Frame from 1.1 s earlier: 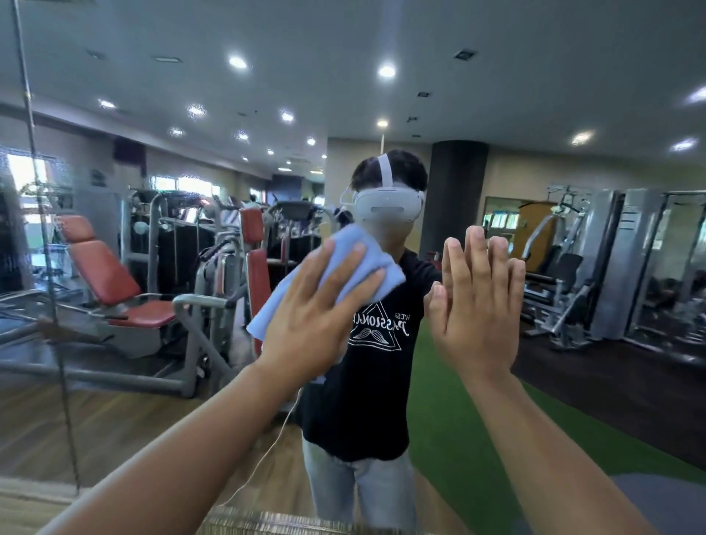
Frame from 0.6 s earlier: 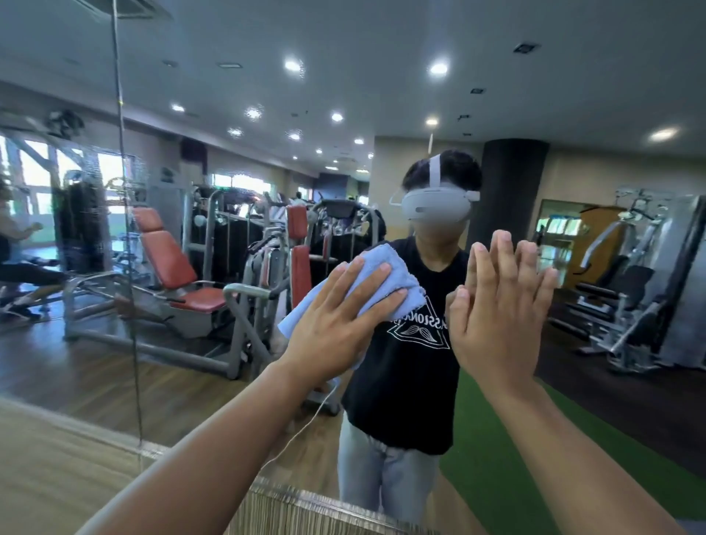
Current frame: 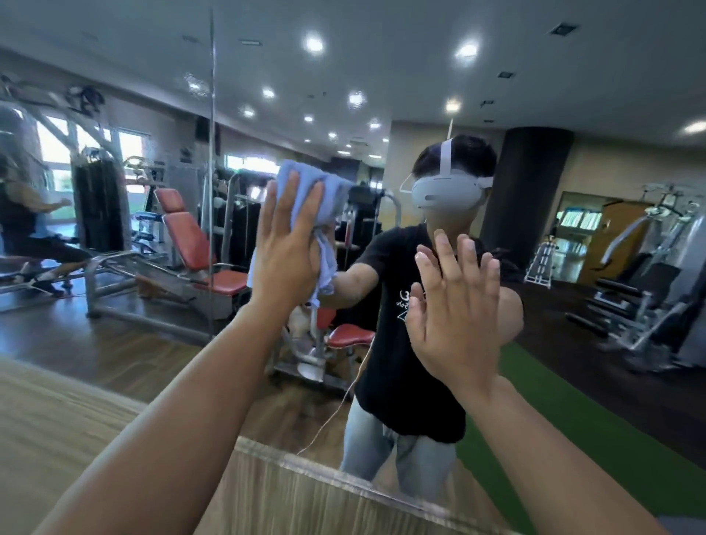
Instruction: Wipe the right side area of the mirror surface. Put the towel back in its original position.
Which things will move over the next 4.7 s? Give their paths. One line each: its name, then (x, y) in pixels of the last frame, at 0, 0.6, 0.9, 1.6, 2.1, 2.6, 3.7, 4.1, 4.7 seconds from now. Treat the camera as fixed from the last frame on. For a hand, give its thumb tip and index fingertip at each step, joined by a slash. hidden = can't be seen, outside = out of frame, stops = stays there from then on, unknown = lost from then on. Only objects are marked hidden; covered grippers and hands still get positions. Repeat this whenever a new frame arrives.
light blue towel: (303, 221) (196, 314) (205, 381) (255, 405) (262, 441) (303, 482) outside outside outside
left hand: (311, 228)/(313, 183) (193, 323)/(173, 291) (197, 387)/(168, 368) (232, 411)/(211, 389) (262, 416)/(271, 381) (316, 419)/(329, 411) (261, 473)/(274, 483) (74, 494)/(89, 501) outside
right hand: (422, 292)/(430, 247) (325, 298)/(317, 261) (327, 296)/(318, 259) (321, 300)/(316, 263) (286, 400)/(281, 398) (334, 434)/(339, 424) (423, 478)/(353, 480) (209, 495)/(197, 499) outside

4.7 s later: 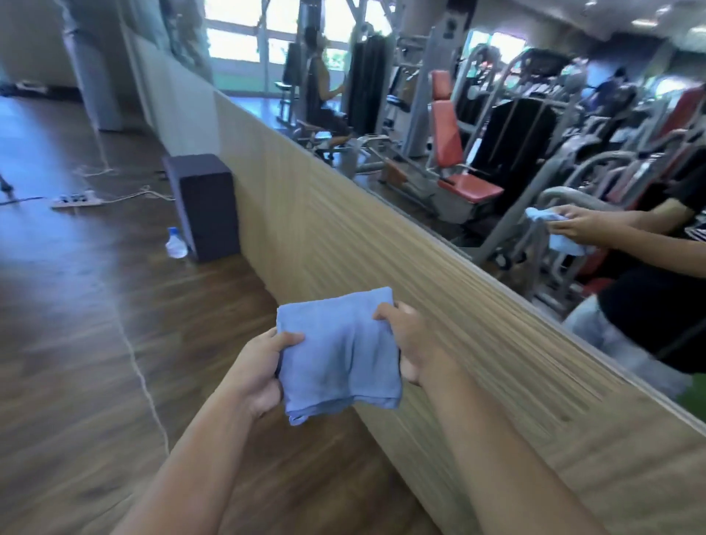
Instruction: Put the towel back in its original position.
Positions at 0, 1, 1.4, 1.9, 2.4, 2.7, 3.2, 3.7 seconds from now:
light blue towel: (339, 353) (107, 250) (100, 210) (114, 174) (121, 139) (142, 131) (160, 125) (178, 133)
left hand: (306, 342)/(315, 332) (66, 241)/(68, 229) (56, 202)/(60, 194) (76, 166)/(79, 161) (95, 129)/(95, 129) (123, 117)/(122, 118) (145, 113)/(147, 110) (171, 125)/(178, 122)
right hand: (369, 316)/(367, 314) (133, 239)/(125, 227) (125, 196)/(122, 190) (138, 162)/(137, 156) (142, 132)/(145, 129) (164, 128)/(167, 125) (178, 128)/(180, 124) (189, 136)/(193, 136)

